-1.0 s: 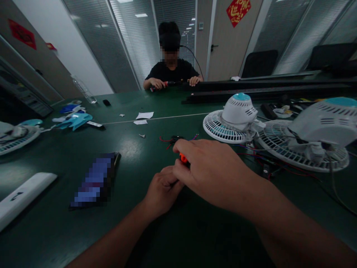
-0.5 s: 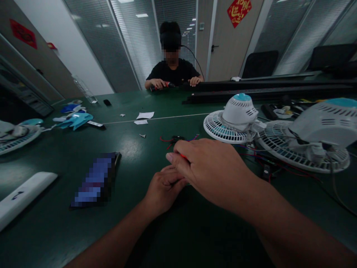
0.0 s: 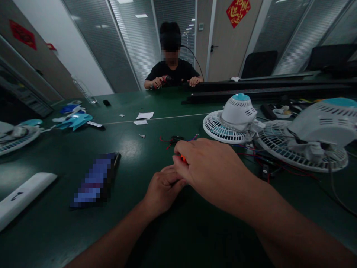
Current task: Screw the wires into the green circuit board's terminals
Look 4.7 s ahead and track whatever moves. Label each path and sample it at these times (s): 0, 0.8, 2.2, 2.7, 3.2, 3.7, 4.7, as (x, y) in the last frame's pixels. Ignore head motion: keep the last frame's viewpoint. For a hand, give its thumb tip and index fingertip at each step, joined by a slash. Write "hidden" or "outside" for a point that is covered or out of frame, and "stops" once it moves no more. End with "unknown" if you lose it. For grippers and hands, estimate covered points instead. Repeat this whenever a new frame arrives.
orange-handled screwdriver: (184, 159) (183, 160) (183, 165) (184, 166) (186, 163) (184, 163) (181, 160)
left hand: (189, 179)/(192, 192) (188, 179)/(186, 195) (187, 177)/(185, 193) (185, 177)/(189, 188) (187, 181)/(193, 184) (185, 179)/(188, 189) (186, 178)/(188, 193)
right hand: (178, 156)/(180, 160) (179, 160)/(180, 163) (177, 166)/(177, 166) (181, 168)/(176, 167) (179, 164)/(176, 160) (177, 163)/(177, 162) (177, 158)/(176, 158)

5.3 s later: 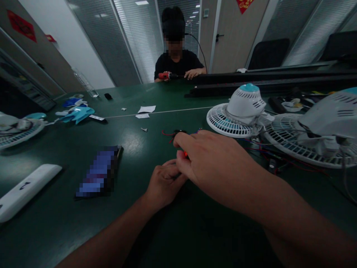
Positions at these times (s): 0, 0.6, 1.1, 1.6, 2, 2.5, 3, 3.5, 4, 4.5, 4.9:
orange-handled screwdriver: (185, 155) (186, 156) (186, 157) (189, 152) (187, 152) (186, 154) (187, 155) (187, 157) (186, 155) (186, 147) (187, 151)
right hand: (181, 154)/(178, 152) (180, 157)/(175, 151) (179, 159)/(175, 153) (169, 150)/(181, 156) (181, 150)/(179, 149) (180, 154)/(174, 148) (181, 156)/(173, 147) (180, 158)/(175, 151) (178, 158)/(174, 151) (174, 146)/(179, 141) (179, 150)/(178, 143)

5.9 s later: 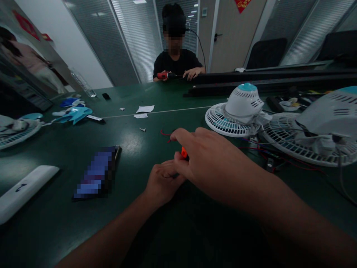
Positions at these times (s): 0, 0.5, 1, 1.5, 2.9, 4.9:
left hand: (186, 170)/(191, 176) (183, 171)/(189, 177) (184, 170)/(190, 176) (188, 171)/(192, 179) (188, 170)/(190, 181) (181, 181)/(184, 174)
right hand: (178, 155)/(173, 148) (176, 157)/(172, 153) (177, 156)/(175, 154) (174, 147)/(181, 147) (177, 152)/(174, 145) (180, 148)/(181, 147)

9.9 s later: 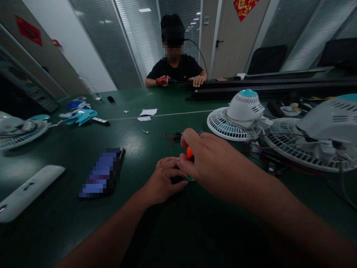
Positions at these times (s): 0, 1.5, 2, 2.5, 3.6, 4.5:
right hand: (182, 156)/(182, 151) (182, 154)/(182, 145) (182, 157)/(182, 147) (182, 159)/(182, 150) (183, 151)/(184, 144) (183, 154)/(183, 145)

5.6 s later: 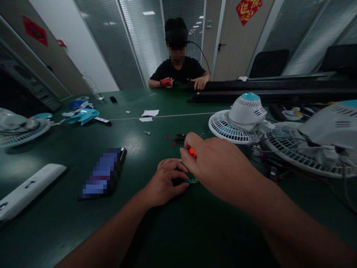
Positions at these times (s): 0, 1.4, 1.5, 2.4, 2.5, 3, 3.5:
right hand: (188, 150)/(187, 150) (188, 157)/(186, 156) (186, 155)/(186, 156) (193, 152)/(186, 147) (192, 152)/(186, 147) (192, 156)/(186, 149) (184, 154)/(186, 152)

